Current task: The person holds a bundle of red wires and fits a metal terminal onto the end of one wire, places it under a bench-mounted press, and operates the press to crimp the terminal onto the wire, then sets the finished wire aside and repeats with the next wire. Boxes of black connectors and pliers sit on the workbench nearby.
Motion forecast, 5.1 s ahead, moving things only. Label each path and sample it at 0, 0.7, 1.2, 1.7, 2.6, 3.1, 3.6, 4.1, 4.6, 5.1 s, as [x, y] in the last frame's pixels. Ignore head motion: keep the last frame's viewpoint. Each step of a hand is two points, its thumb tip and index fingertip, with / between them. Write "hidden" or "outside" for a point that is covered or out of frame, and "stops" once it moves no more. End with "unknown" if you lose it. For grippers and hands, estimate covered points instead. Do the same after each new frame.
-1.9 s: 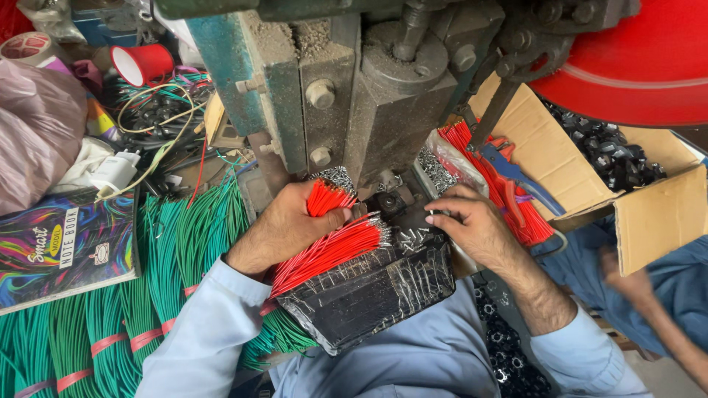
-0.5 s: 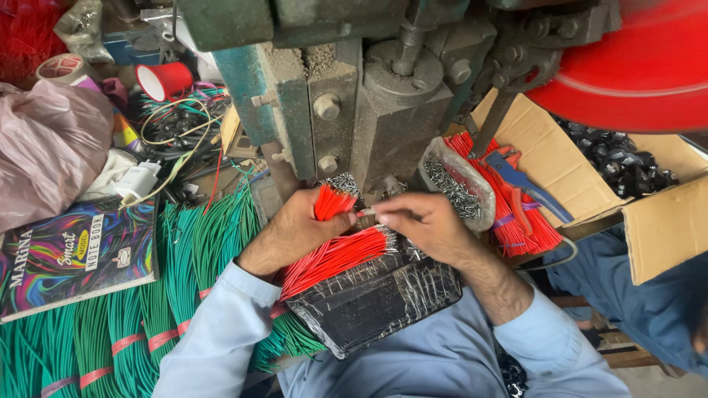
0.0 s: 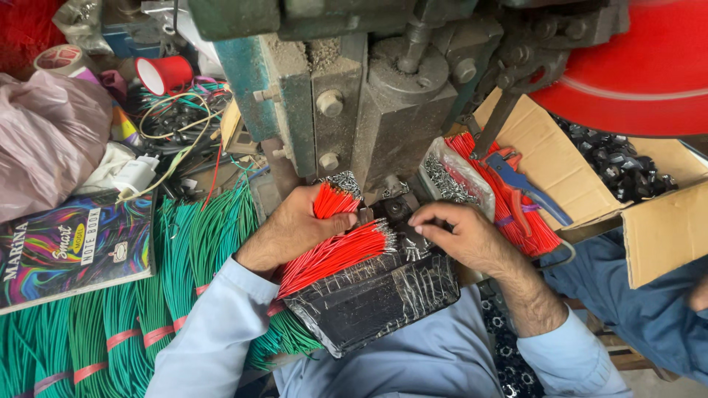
small metal terminal: [419, 229] [372, 207] [367, 208] hidden hidden hidden hidden hidden hidden hidden
small metal terminal: hidden hidden hidden [411, 244] [373, 207] [369, 206] hidden hidden hidden hidden
small metal terminal: hidden hidden hidden hidden hidden hidden [409, 250] [418, 218] [374, 207] [372, 207]
right hand: [420, 230]/[414, 225] [383, 210]/[381, 207] [378, 211]/[376, 207] [414, 243]/[409, 233] [380, 210]/[378, 207] [378, 211]/[375, 206] [412, 247]/[410, 241] [422, 217]/[417, 213] [385, 210]/[382, 206] [382, 210]/[379, 206]

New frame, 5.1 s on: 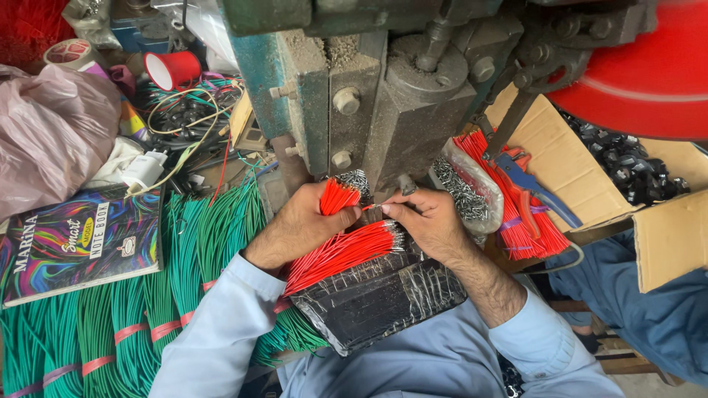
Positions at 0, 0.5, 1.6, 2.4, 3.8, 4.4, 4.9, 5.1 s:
right hand: [388, 209]/[385, 205] [388, 210]/[386, 204] [387, 209]/[385, 203] [441, 226]/[436, 216] [394, 207]/[390, 200] [385, 210]/[382, 206] [426, 233]/[425, 221] [422, 227]/[424, 221]

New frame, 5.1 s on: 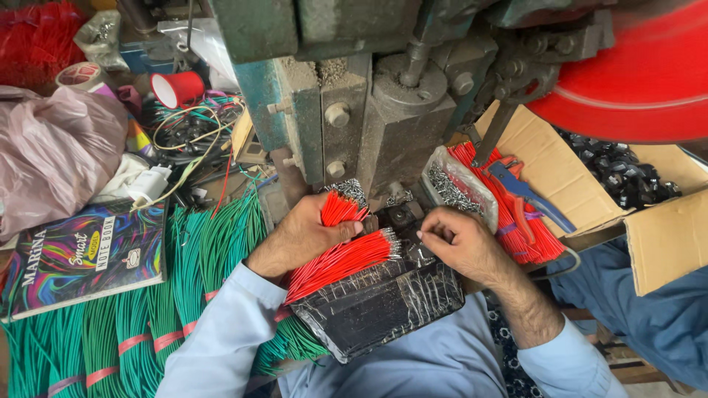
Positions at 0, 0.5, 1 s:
small metal terminal: [420, 234] [377, 214] [373, 215]
right hand: [421, 236]/[422, 230] [388, 216]/[385, 214] [387, 224]/[381, 219]

